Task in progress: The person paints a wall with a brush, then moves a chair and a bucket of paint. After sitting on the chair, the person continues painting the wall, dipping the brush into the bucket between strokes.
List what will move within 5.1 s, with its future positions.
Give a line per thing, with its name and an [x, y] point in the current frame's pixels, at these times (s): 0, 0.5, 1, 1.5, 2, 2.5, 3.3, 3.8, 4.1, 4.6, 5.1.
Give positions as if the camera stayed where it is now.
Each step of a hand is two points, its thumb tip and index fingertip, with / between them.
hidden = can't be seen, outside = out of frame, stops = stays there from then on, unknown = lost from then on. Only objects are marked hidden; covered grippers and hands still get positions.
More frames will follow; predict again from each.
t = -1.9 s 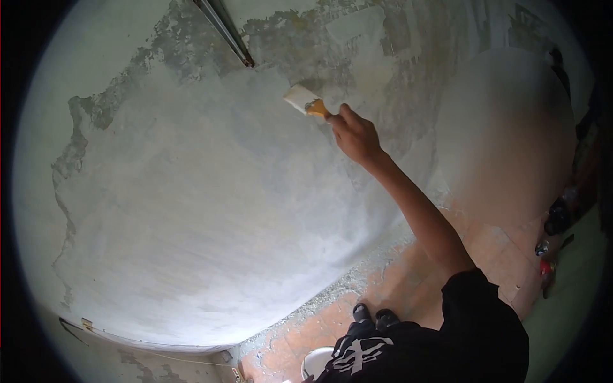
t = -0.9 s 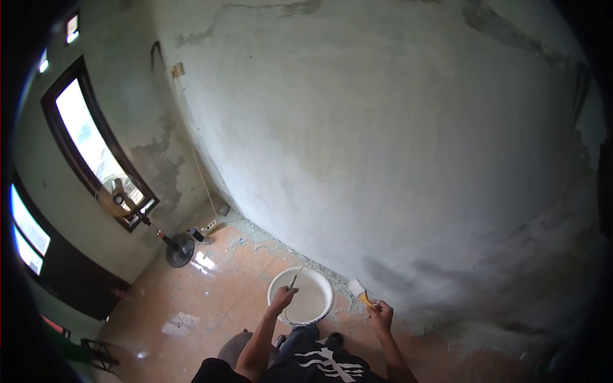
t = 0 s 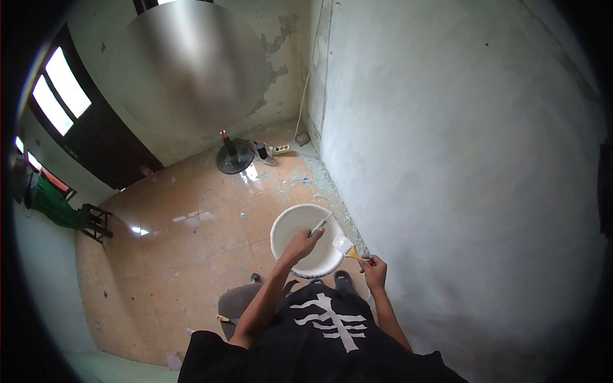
paint brush with yellow handle: [351, 252] [294, 194] [279, 163] [264, 187] [266, 198] [287, 229] [318, 258] [316, 260] [316, 253] [324, 243] [351, 262]
white paint bucket: [307, 241] [267, 186] [269, 150] [273, 159] [272, 184] [295, 212] [308, 267] [303, 270] [302, 263] [308, 254] [338, 268]
metal putty knife: [224, 319] [224, 319] [224, 319] [224, 319] [224, 319] [224, 319] [224, 319] [223, 317] [226, 317] [256, 321] [248, 325]
left hand: [323, 230]/[312, 243] [261, 174]/[259, 189] [263, 144]/[258, 152] [271, 150]/[261, 154] [276, 176]/[267, 177] [289, 213]/[278, 213] [305, 253]/[301, 250] [310, 251]/[308, 249] [313, 245]/[311, 245] [322, 235]/[319, 234] [348, 252]/[348, 250]
right hand: [360, 261]/[362, 258] [306, 197]/[307, 196] [282, 168]/[287, 168] [259, 194]/[264, 198] [259, 204]/[264, 209] [286, 236]/[288, 238] [302, 250]/[303, 261] [214, 314]/[213, 321] [215, 306]/[215, 311] [249, 308]/[247, 312] [252, 312]/[248, 313]

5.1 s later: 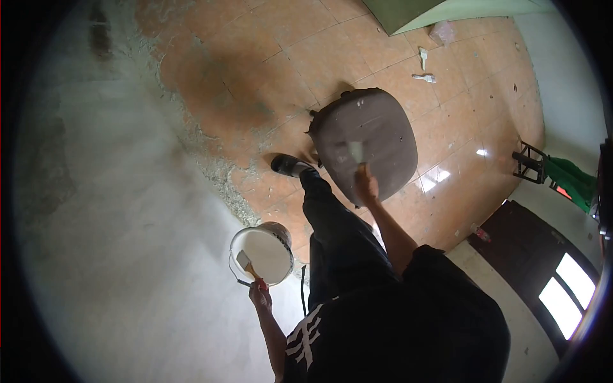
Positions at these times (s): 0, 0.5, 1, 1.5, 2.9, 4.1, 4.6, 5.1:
paint brush with yellow handle: [250, 268] [231, 260] [247, 258] [249, 255] [244, 256] [268, 275] [317, 286] [360, 295]
white paint bucket: [262, 255] [242, 247] [261, 250] [259, 246] [251, 248] [278, 264] [323, 277] [364, 287]
brown backless swivel chair: [365, 146] [365, 146] [365, 146] [365, 146] [365, 146] [369, 150] [364, 145] [356, 137]
metal putty knife: [358, 157] [361, 165] [366, 184] [350, 213] [346, 130] [428, 87] stops
left hand: [256, 279]/[257, 282] [235, 274]/[235, 276] [247, 271]/[245, 274] [248, 265]/[246, 268] [246, 269]/[243, 269] [271, 285]/[272, 289] [323, 295]/[326, 295] [371, 297]/[374, 296]
right hand: [355, 176]/[360, 170] [356, 176]/[361, 174] [359, 193]/[368, 188] [341, 222]/[345, 214] [340, 146]/[343, 140] [403, 140]/[410, 126] [405, 155]/[408, 142] [360, 109]/[357, 87]

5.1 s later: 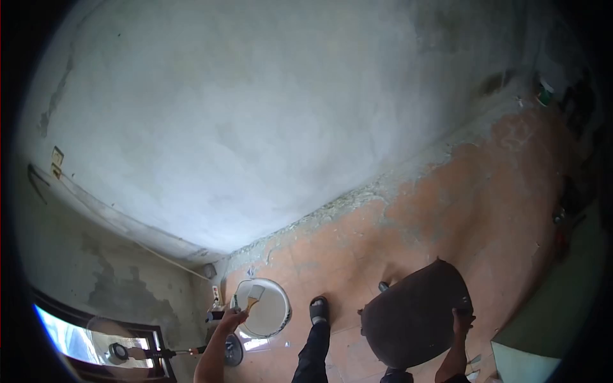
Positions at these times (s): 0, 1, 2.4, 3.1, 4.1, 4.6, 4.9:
paint brush with yellow handle: [252, 301] [228, 283] [338, 187] [369, 197] [377, 216] [373, 221] [374, 221]
white paint bucket: [262, 307] [230, 286] [336, 212] [344, 216] [369, 205] stops
brown backless swivel chair: [417, 314] [363, 317] [369, 275] stops
left hand: [246, 312]/[246, 316] [225, 293]/[224, 297] [334, 201]/[333, 205] [349, 206]/[348, 214] [364, 205]/[363, 210] [356, 202]/[356, 203] [355, 201]/[354, 202]
right hand: [451, 312]/[468, 307] [400, 297]/[421, 295] [348, 199]/[344, 209] [374, 201]/[375, 205] [379, 218]/[382, 220] [373, 223]/[374, 225] [376, 222]/[378, 224]

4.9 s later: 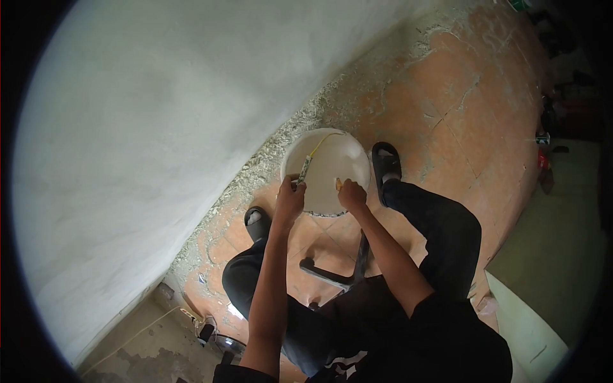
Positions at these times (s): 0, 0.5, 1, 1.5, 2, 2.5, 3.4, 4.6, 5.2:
paint brush with yellow handle: [338, 184] [355, 202] [354, 199] [347, 194] [355, 197] [347, 198] [358, 199] [349, 193] [357, 196]
left hand: [302, 181]/[299, 176] [300, 187]/[298, 184] [279, 181]/[274, 176] [281, 182]/[270, 172] [300, 177]/[265, 162] [294, 175]/[277, 169] [303, 169]/[289, 165] [301, 171]/[291, 165] [301, 173]/[290, 167]
right hand: [342, 186]/[347, 189] [363, 212]/[367, 207] [366, 210]/[368, 204] stops

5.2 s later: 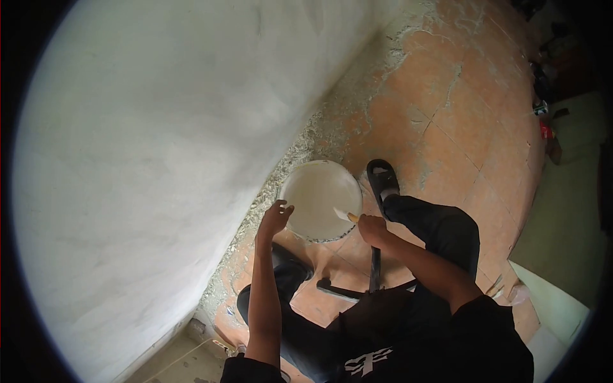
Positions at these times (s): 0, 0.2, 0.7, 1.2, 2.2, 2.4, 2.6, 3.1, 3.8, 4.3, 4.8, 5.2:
paint brush with yellow handle: [351, 217] [341, 210] [319, 119] [299, 106] [299, 88] [304, 65] [316, 90] [292, 61] [307, 69] outside [304, 94] [295, 115]
left hand: [294, 207]/[285, 202] [290, 205]/[282, 202] [288, 211]/[283, 214] [295, 207]/[290, 210] [294, 200]/[294, 202] [287, 204]/[287, 205] [285, 209]/[284, 210] [280, 205]/[280, 204] [283, 207]/[281, 207] [284, 204]/[280, 206] [285, 204]/[280, 206] [283, 209]/[278, 210]
right hand: [363, 227]/[365, 223] [353, 219]/[359, 218] [334, 130]/[333, 142] [312, 114]/[307, 123] [308, 95]/[319, 110] [320, 78]/[324, 96] [326, 98]/[333, 112] [310, 69]/[316, 89] [317, 73]/[331, 90] [307, 12]/[317, 36] [317, 100]/[332, 112] [302, 115]/[314, 116]

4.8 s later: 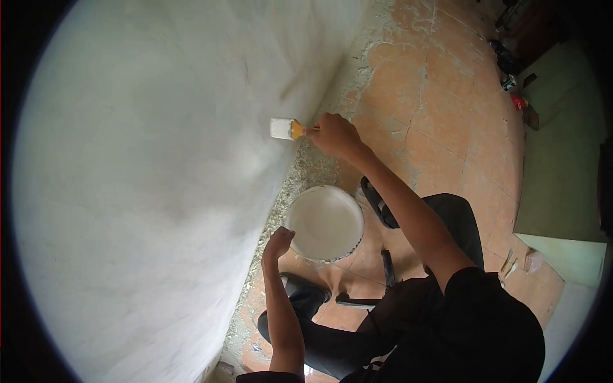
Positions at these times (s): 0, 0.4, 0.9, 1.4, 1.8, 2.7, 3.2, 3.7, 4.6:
paint brush with yellow handle: [295, 129] [287, 150] [284, 56] [246, 116] hidden [146, 346] hidden [138, 374] hidden
left hand: [293, 232]/[289, 235] [292, 236]/[288, 239] [290, 232]/[284, 233] [271, 289]/[269, 283] [291, 337]/[293, 329] [217, 348]/[218, 343] [232, 334]/[234, 330] [235, 332]/[238, 327] [238, 319]/[242, 316]
right hand: [308, 133]/[322, 141] [293, 148]/[303, 148] [312, 68]/[315, 92] [310, 135]/[308, 174] unknown

